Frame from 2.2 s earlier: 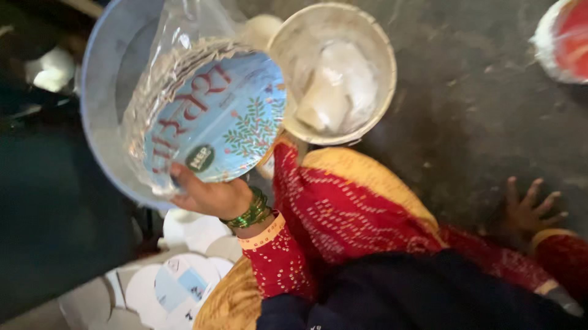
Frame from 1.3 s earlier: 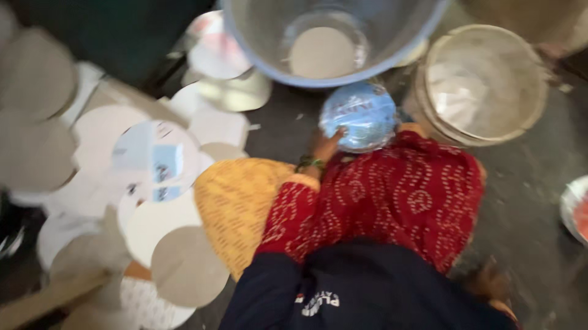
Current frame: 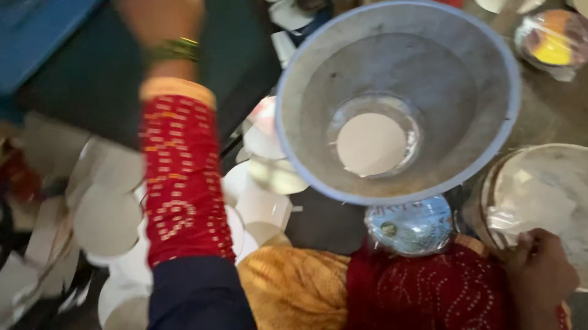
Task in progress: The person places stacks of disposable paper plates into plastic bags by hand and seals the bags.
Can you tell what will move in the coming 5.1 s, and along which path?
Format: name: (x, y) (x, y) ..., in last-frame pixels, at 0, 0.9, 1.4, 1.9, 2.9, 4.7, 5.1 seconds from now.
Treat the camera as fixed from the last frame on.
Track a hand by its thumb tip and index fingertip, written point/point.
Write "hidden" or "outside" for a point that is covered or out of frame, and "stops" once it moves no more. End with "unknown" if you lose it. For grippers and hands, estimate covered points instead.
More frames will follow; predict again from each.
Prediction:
stack of yellow cartoon paper plates: hidden (367, 258) outside outside stops
clear plastic bag: hidden (560, 207) (570, 294) (424, 307) (391, 297) (361, 305) (329, 256)
right hand: (521, 239)/(528, 245) (586, 220)/(577, 217) outside outside outside (427, 312)/(425, 269) (422, 260)/(425, 262)

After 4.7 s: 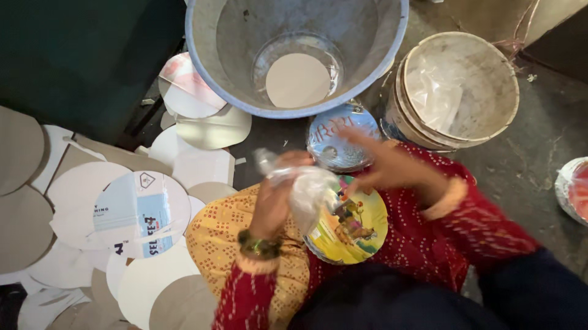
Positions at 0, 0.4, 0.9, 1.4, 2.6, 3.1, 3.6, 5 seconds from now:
stack of yellow cartoon paper plates: (346, 221) (346, 221) (346, 221) (346, 221) (346, 221) (346, 221) (346, 221) (328, 241)
clear plastic bag: (301, 185) (268, 158) (292, 147) (315, 159) (276, 166) (262, 177) (297, 176) (265, 168)
left hand: (280, 173)/(286, 161) (194, 171)/(197, 168) (225, 164)/(217, 156) (259, 176)/(252, 159) (308, 185)/(306, 175) (270, 168)/(261, 169) (280, 175)/(273, 173) (251, 170)/(244, 156)
right hand: (356, 177)/(351, 138) (349, 141)/(352, 144) (366, 135)/(370, 133) (371, 131)/(375, 134) (327, 182)/(326, 174) (337, 163)/(340, 159) (325, 174)/(330, 173) (316, 211)/(313, 201)

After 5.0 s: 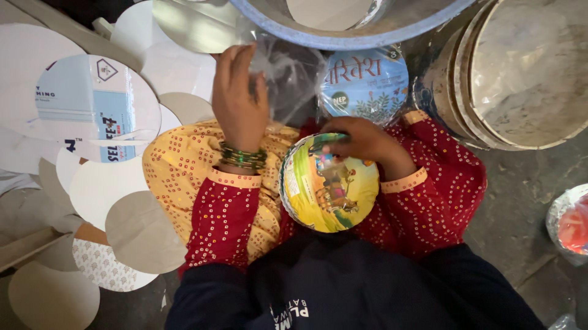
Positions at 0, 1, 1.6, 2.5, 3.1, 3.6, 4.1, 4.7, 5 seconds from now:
stack of yellow cartoon paper plates: (330, 182) (364, 191) (348, 140) (331, 100) (359, 170) (380, 103) (351, 194) (329, 185) (333, 186)
clear plastic bag: (283, 78) (314, 99) (317, 73) (341, 92) (354, 159) (323, 174) (298, 189) (283, 193) (283, 193)
left hand: (263, 74)/(258, 51) (328, 147)/(346, 131) (298, 141)/(320, 119) (359, 186)/(375, 179) (327, 128)/(313, 103) (291, 129)/(284, 134) (314, 125)/(318, 116) (314, 148)/(320, 137) (315, 154)/(315, 147)
right hand: (327, 146)/(325, 132) (367, 156)/(347, 137) (363, 113)/(361, 91) (356, 102)/(385, 70) (377, 143)/(363, 117) (414, 86)/(419, 71) (358, 155)/(348, 137) (324, 155)/(333, 156) (324, 151)/(329, 159)

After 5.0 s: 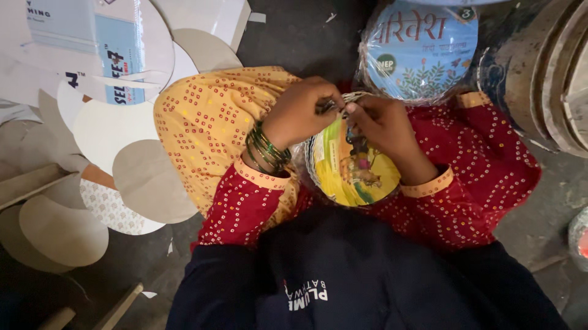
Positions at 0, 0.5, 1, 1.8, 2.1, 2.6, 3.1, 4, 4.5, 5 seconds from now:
stack of yellow cartoon paper plates: (354, 152) (356, 150) (356, 155) (357, 157) (357, 156) (356, 155) (361, 163) stops
left hand: (338, 112)/(339, 103) (334, 110)/(343, 101) (352, 135)/(349, 119) (353, 147)/(351, 114) (357, 144)/(352, 111) (365, 143)/(349, 110) (356, 112)/(349, 111) (333, 104)/(340, 102) (333, 106)/(338, 103) (340, 105)/(336, 101)
right hand: (348, 109)/(351, 119) (358, 124)/(352, 124) (358, 145)/(356, 143) (361, 149)/(363, 150) (360, 146)/(369, 148) (359, 156)/(366, 143) (367, 133)/(365, 116) (367, 132)/(361, 115) stops

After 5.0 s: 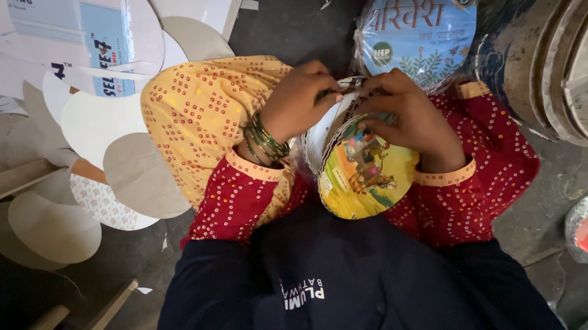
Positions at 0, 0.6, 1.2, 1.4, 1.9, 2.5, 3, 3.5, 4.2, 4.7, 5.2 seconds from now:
stack of yellow cartoon paper plates: (362, 154) (366, 162) (364, 158) (367, 160) (369, 159) (369, 159) (370, 158) (373, 154) (376, 158) (377, 157) (374, 161)
left hand: (339, 96)/(335, 92) (342, 90)/(338, 83) (345, 90)/(342, 84) (345, 97)/(353, 74) (340, 108)/(350, 110) (348, 110)/(352, 102) (355, 136)/(361, 120) (354, 154)/(359, 108) (355, 156)/(362, 131) (355, 155)/(366, 117) (358, 145)/(368, 128)
right hand: (365, 128)/(360, 111) (368, 124)/(356, 108) (371, 123)/(360, 106) (376, 127)/(367, 109) (380, 136)/(368, 119) (390, 146)/(377, 130) (413, 151)/(392, 138) (420, 167)/(398, 143) (425, 170)/(401, 152) (430, 164)/(403, 144) (412, 157)/(380, 122)

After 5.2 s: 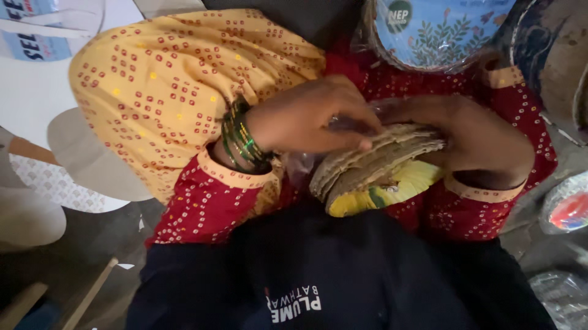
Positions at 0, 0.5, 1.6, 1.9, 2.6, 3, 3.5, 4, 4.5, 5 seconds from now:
stack of yellow cartoon paper plates: (377, 169) (480, 189) (418, 118) (408, 131) (447, 36) (444, 10) outside outside outside (399, 2)
clear plastic bag: (335, 133) (367, 87) (358, 9) (386, 3) outside outside outside outside (355, 11) (391, 10)
left hand: (361, 153)/(373, 131) (324, 28)/(332, 17) (359, 42)/(374, 34) (422, 77)/(436, 45) (328, 17)/(329, 5) (346, 36)/(344, 33) (426, 143)/(437, 134) (383, 58)/(385, 45) (305, 83)/(300, 66) (279, 46)/(275, 45)
right hand: (419, 163)/(386, 121) (532, 176)/(511, 140) (453, 91)/(442, 55) (432, 104)/(423, 46) (510, 30)/outside (513, 2)/outside (502, 6)/outside (440, 26)/outside (396, 45)/(397, 3) (506, 25)/(504, 32)

